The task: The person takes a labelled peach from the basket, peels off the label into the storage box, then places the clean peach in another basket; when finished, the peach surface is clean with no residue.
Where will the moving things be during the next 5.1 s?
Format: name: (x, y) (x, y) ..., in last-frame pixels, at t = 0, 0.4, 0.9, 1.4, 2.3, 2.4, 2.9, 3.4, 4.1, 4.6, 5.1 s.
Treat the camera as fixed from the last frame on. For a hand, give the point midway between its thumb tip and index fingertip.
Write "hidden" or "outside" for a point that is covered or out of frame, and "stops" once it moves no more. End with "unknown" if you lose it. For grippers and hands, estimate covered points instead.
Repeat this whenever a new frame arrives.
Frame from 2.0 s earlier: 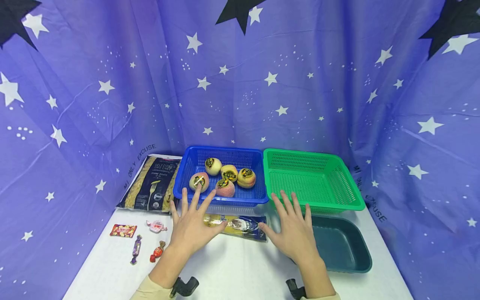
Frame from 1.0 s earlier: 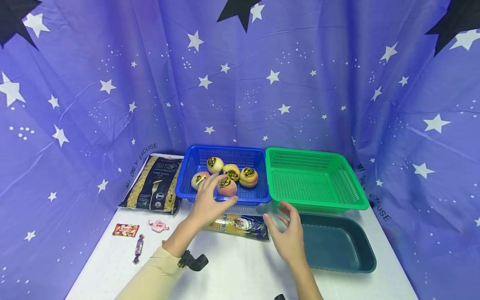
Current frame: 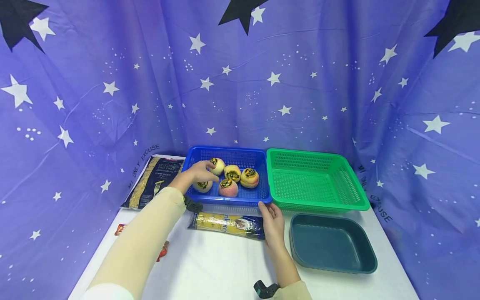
pink and yellow peach: (203, 185) (203, 184) (205, 182) (208, 179) (226, 215) (226, 223) (221, 240) (226, 239) stops
round black and yellow label: (203, 184) (203, 184) hidden hidden (221, 213) (218, 222) (219, 244) (226, 244) (231, 242) (230, 243) (235, 245)
left hand: (227, 174) (223, 177) (222, 176) (225, 173) (238, 207) (238, 215) (238, 239) stops

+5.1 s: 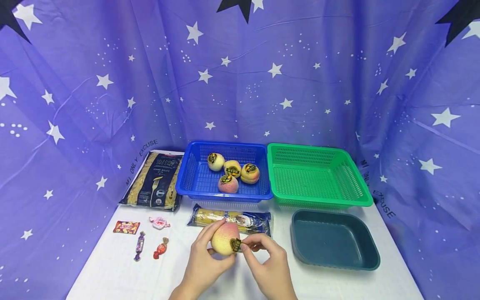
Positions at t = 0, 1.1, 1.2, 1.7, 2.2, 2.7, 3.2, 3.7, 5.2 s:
pink and yellow peach: (226, 238) (226, 245) (226, 246) (229, 248) (229, 249) (226, 249) (230, 250) (243, 249) (292, 176)
round black and yellow label: (235, 245) (303, 219) (304, 220) (309, 230) stops
left hand: (241, 237) (243, 244) (243, 244) (246, 245) (245, 247) (243, 246) (246, 247) (259, 244) (304, 176)
right hand: (254, 243) (319, 216) (319, 218) (324, 227) (327, 225) (338, 205) (375, 188) (380, 198) (370, 201)

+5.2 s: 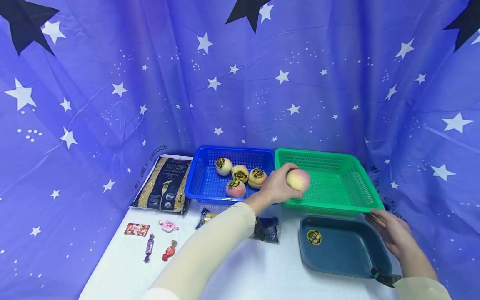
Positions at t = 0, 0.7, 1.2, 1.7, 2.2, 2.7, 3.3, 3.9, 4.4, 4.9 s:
pink and yellow peach: (299, 180) (301, 196) stops
left hand: (312, 181) (304, 184) (297, 187) (266, 179) (251, 177) (247, 174) (251, 183) stops
right hand: (379, 207) (379, 206) (387, 210) (328, 209) (284, 210) (282, 200) stops

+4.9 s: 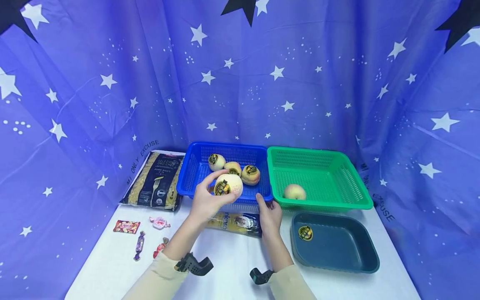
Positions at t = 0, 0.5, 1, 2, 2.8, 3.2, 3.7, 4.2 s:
pink and yellow peach: (229, 187) (219, 227) (221, 235) (227, 244) (228, 243) (229, 245) (231, 248) (230, 249)
round black and yellow label: (222, 188) (215, 230) (219, 237) (232, 245) (238, 248) (270, 229) (301, 219) (308, 231)
left hand: (243, 182) (233, 224) (236, 233) (242, 242) (242, 242) (243, 244) stops
right hand: (273, 195) (273, 195) (274, 207) (241, 242) (255, 245) (286, 228) (316, 215) (324, 227)

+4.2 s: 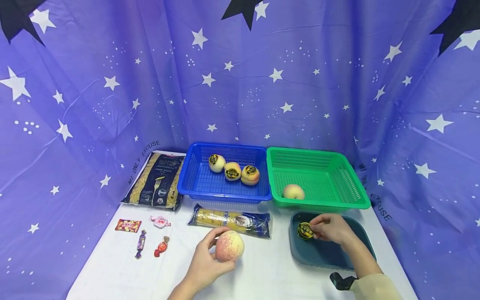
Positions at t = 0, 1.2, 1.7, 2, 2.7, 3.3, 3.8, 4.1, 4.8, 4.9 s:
pink and yellow peach: (229, 247) (225, 248) (226, 250) (228, 251) (242, 246) (286, 203) (289, 177) (288, 186) (300, 178) (300, 178)
left hand: (243, 245) (239, 246) (240, 248) (243, 250) (256, 244) (299, 202) (304, 177) (302, 176) (288, 182) (283, 179)
right hand: (322, 226) (330, 218) (375, 197) (375, 199) (366, 201) (361, 200) (362, 201) (362, 201) (374, 200) (378, 199)

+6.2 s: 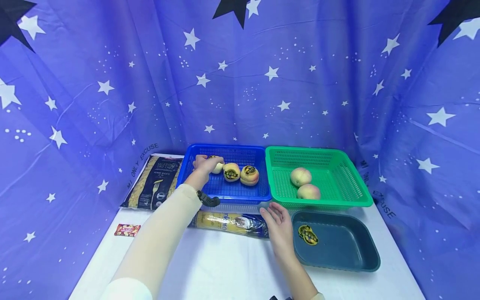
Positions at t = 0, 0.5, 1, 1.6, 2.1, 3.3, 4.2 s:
pink and yellow peach: (216, 165) (216, 165) (217, 165) (217, 165) (217, 160) (236, 207) (234, 234)
round black and yellow label: hidden hidden hidden hidden (213, 153) (235, 208) (235, 236)
left hand: (224, 160) (223, 161) (222, 161) (224, 162) (228, 157) (251, 206) (250, 234)
right hand: (279, 205) (273, 198) (272, 195) (273, 195) (273, 195) (272, 194) (275, 198)

